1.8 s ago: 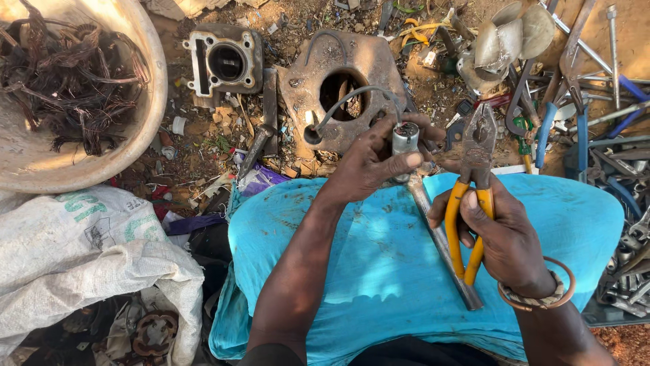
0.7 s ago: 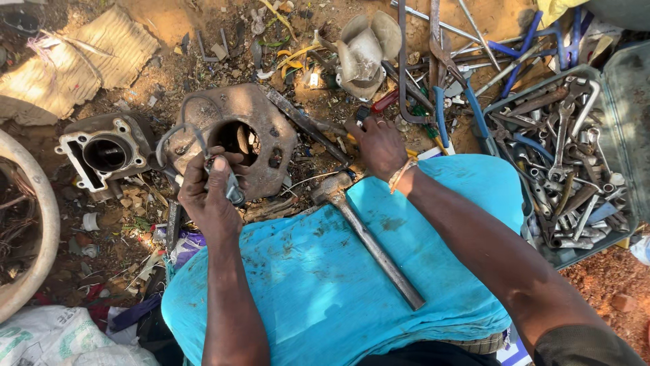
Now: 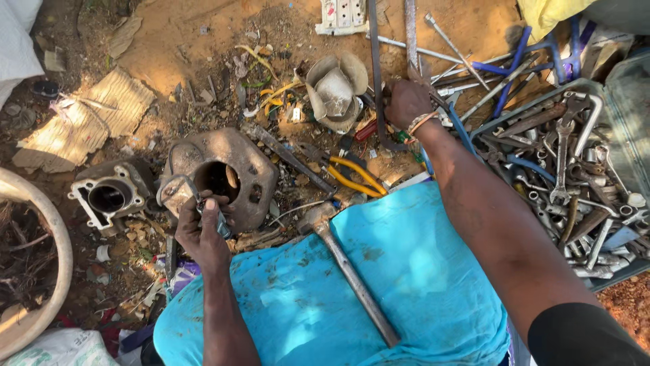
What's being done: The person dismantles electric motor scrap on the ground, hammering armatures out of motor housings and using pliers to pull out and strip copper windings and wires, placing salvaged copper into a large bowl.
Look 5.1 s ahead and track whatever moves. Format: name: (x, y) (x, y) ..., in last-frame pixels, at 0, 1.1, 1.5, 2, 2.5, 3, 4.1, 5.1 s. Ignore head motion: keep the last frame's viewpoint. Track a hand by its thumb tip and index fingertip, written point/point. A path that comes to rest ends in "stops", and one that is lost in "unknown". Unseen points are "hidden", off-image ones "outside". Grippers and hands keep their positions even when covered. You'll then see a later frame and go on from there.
small silver cylindrical metal part: (214, 218) (188, 238) (189, 231) (218, 241) (226, 235) (228, 245) (223, 262) (226, 277)
grey cable with white connector: (175, 181) hidden hidden (182, 202) (187, 197) (191, 205) (176, 218) (208, 234)
screwdriver with green handle and yellow shaft: (415, 157) (415, 157) (415, 157) (415, 157) (415, 157) (423, 123) (317, 258) (326, 245)
rusty hacksaw frame: (391, 66) outside outside (629, 311) (629, 311) hidden hidden hidden
left hand: (209, 203)/(208, 194) (170, 214)/(149, 215) (175, 210)/(163, 208) (204, 228)/(202, 210) (216, 223)/(215, 206) (228, 236)/(220, 217) (238, 262)/(239, 243) (233, 276)/(249, 248)
right hand: (387, 103)/(387, 95) outside outside (504, 167)/(507, 161) (404, 124)/(404, 119) (434, 123)/(435, 107) (327, 279)/(318, 249) (344, 266)/(329, 245)

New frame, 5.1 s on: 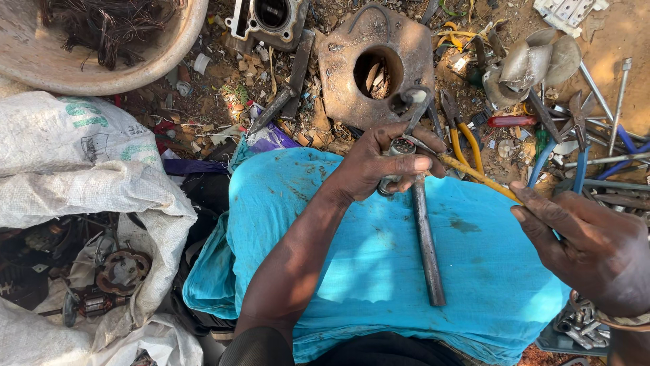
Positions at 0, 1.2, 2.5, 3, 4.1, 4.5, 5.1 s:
small silver cylindrical metal part: (397, 161) (404, 134) (391, 131) stops
grey cable with white connector: (418, 110) (417, 91) (438, 98) (436, 91) (436, 88) (436, 89) (438, 101)
screwdriver with green handle and yellow shaft: (503, 191) (500, 190) (484, 194) (484, 194) (469, 197) (457, 189) (471, 199)
left hand: (425, 163)/(438, 149) (417, 138)/(421, 117) (426, 146)/(416, 111) (425, 147)/(415, 108) (425, 143)/(409, 105) (427, 147)/(416, 115) (426, 149)/(413, 114)
right hand: (520, 217)/(520, 191) (500, 215)/(503, 193) (505, 225)/(496, 198) (509, 214)/(488, 191) (483, 220)/(476, 193) (461, 226)/(469, 196) (480, 227)/(479, 197)

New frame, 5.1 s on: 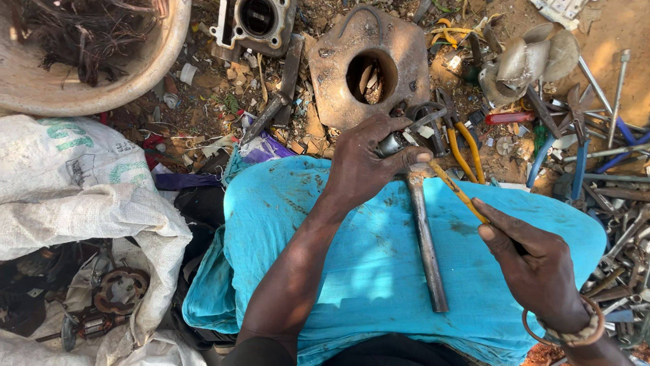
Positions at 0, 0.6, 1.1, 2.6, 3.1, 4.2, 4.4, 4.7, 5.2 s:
yellow-handled pliers: (458, 136) (458, 136) (458, 136) (458, 136) (458, 136) (458, 136) (458, 136) (458, 136) (508, 150)
small silver cylindrical metal part: (392, 143) (388, 141) (388, 142) (388, 140) (387, 147) (379, 142) (381, 136) (404, 147) (442, 140)
grey cable with white connector: (437, 110) (428, 109) (427, 110) (416, 110) (417, 124) (424, 86) (427, 96) (449, 112) (442, 70)
screwdriver with green handle and yellow shaft: (473, 207) (465, 199) (463, 203) (458, 189) (485, 179) (513, 129) (509, 133) (515, 147) (515, 147)
left hand: (425, 159)/(411, 123) (424, 150)/(407, 123) (426, 151)/(408, 123) (422, 148)/(402, 119) (412, 152)/(406, 126) (382, 135)/(390, 105) (394, 139)/(395, 112) (421, 163)/(417, 131) (462, 171)/(447, 108)
right hand: (483, 236)/(481, 205) (473, 235)/(478, 201) (468, 233)/(469, 200) (469, 222)/(464, 192) (531, 242)/(502, 188) (529, 144)/(533, 127) (507, 143)/(529, 123) (453, 164)/(477, 135) (505, 171)/(485, 160)

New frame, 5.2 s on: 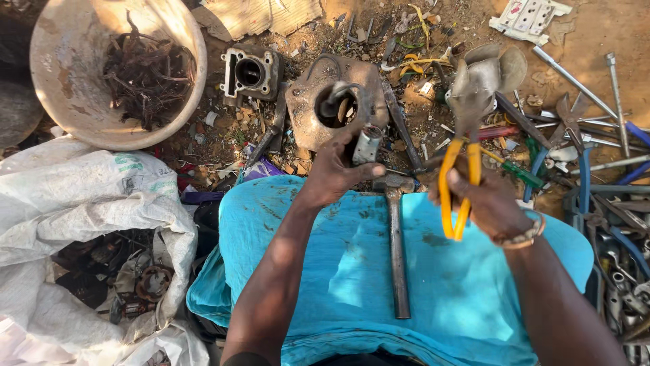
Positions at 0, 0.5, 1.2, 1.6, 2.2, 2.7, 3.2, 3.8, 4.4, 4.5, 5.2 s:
yellow-handled pliers: (463, 158) (411, 211) (411, 214) (413, 208) (398, 195) (426, 174) (427, 173) (428, 181) (431, 204) (432, 203) (456, 149)
small silver cylindrical metal part: (367, 146) (368, 149) (368, 156) (370, 153) (373, 152) (375, 152) (371, 155) (373, 157) (368, 197) (367, 201) (377, 187)
grey cable with white connector: (352, 89) (331, 107) (347, 99) (360, 91) (346, 110) (391, 103) (376, 95) (382, 95) (416, 167) (408, 172) (398, 139)
left hand: (384, 171)/(372, 120) (391, 175)/(387, 132) (388, 184)/(399, 138) (383, 178)/(403, 125) (393, 141)/(391, 92) (391, 176)/(377, 127) (386, 176)/(383, 127) (371, 180)/(383, 129) (355, 212)/(389, 174) (346, 204)/(388, 181) (391, 204)/(392, 172)
right hand: (454, 176)/(441, 168) (433, 227)/(391, 207) (432, 226)/(387, 212) (436, 216)/(393, 206) (401, 209)/(383, 189) (423, 186)/(414, 178) (427, 185)/(429, 145) (427, 189)/(434, 151) (423, 197)/(423, 177) (426, 197)/(421, 174) (438, 166)/(434, 143)

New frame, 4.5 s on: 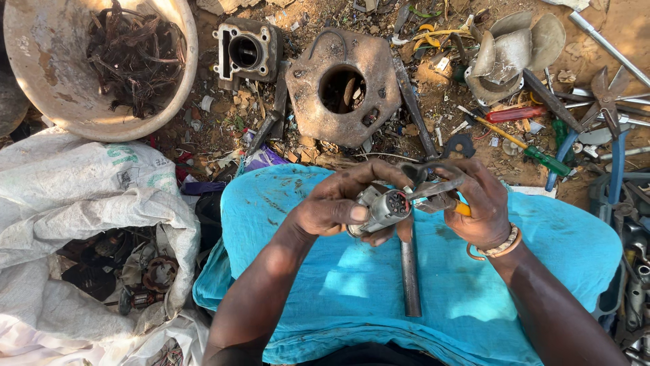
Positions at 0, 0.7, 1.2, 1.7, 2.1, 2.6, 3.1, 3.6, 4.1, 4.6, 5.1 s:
yellow-handled pliers: (450, 198) (481, 140) (490, 140) (428, 160) (420, 168) (417, 185) (410, 213) (419, 182) (421, 177) (416, 187) (397, 199)
small silver cylindrical metal part: (382, 208) (391, 185) (398, 177) (355, 153) (364, 158) (361, 171) (359, 181) (367, 166) (365, 168) (366, 172) (340, 184)
grey cable with white connector: (427, 169) (418, 132) (451, 117) (383, 119) (398, 125) (391, 144) (398, 158) (383, 131) (376, 126) (376, 133) (337, 156)
left hand: (359, 213)/(406, 184) (406, 203)/(408, 168) (410, 187)/(400, 162) (374, 156)/(364, 141) (385, 167)/(366, 140) (390, 188)/(382, 150) (389, 201)/(385, 151) (374, 174)/(371, 135) (380, 173)/(372, 134) (385, 187)/(367, 136) (361, 192)/(325, 130)
right hand: (443, 192)/(440, 168) (461, 161)/(456, 132) (453, 167)/(461, 140) (424, 174)/(425, 152) (441, 176)/(418, 140) (408, 202)/(412, 190) (407, 229)/(400, 243) (413, 194)/(409, 163) (435, 190)/(414, 148) (408, 203)/(413, 176) (393, 211)/(384, 213)

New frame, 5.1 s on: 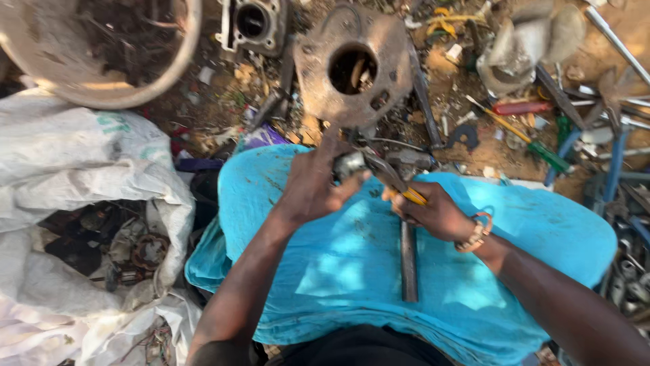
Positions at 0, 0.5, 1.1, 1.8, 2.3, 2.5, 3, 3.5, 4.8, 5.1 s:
yellow-handled pliers: (400, 186) (393, 188) (401, 188) (417, 192) (443, 162) (443, 158) (449, 144) (472, 137) (326, 169) (326, 169)
small silver cylindrical metal part: (348, 166) (346, 166) (354, 178) (352, 143) (77, 323) outside (172, 266) (337, 115) (289, 82) (284, 74)
grey cable with white connector: (352, 135) (358, 134) (357, 138) (253, 198) (156, 253) outside (156, 344) (180, 324) stops
left hand: (368, 176)/(337, 109) (373, 184)/(350, 136) (386, 190)/(363, 164) (377, 154)/(376, 140) (117, 304)/(100, 303) outside (192, 275)/(164, 245) (325, 124)/(339, 85) (296, 70)/(290, 70) (296, 83)/(289, 61)
right hand: (397, 197)/(386, 200) (383, 200)/(381, 191) (394, 209)/(397, 197) (411, 201)/(401, 213) (434, 168)/(419, 166) (433, 162)/(416, 160) (439, 145)/(433, 145) (458, 130)/(464, 121) (210, 141)/(227, 137) (288, 200)/(292, 192)

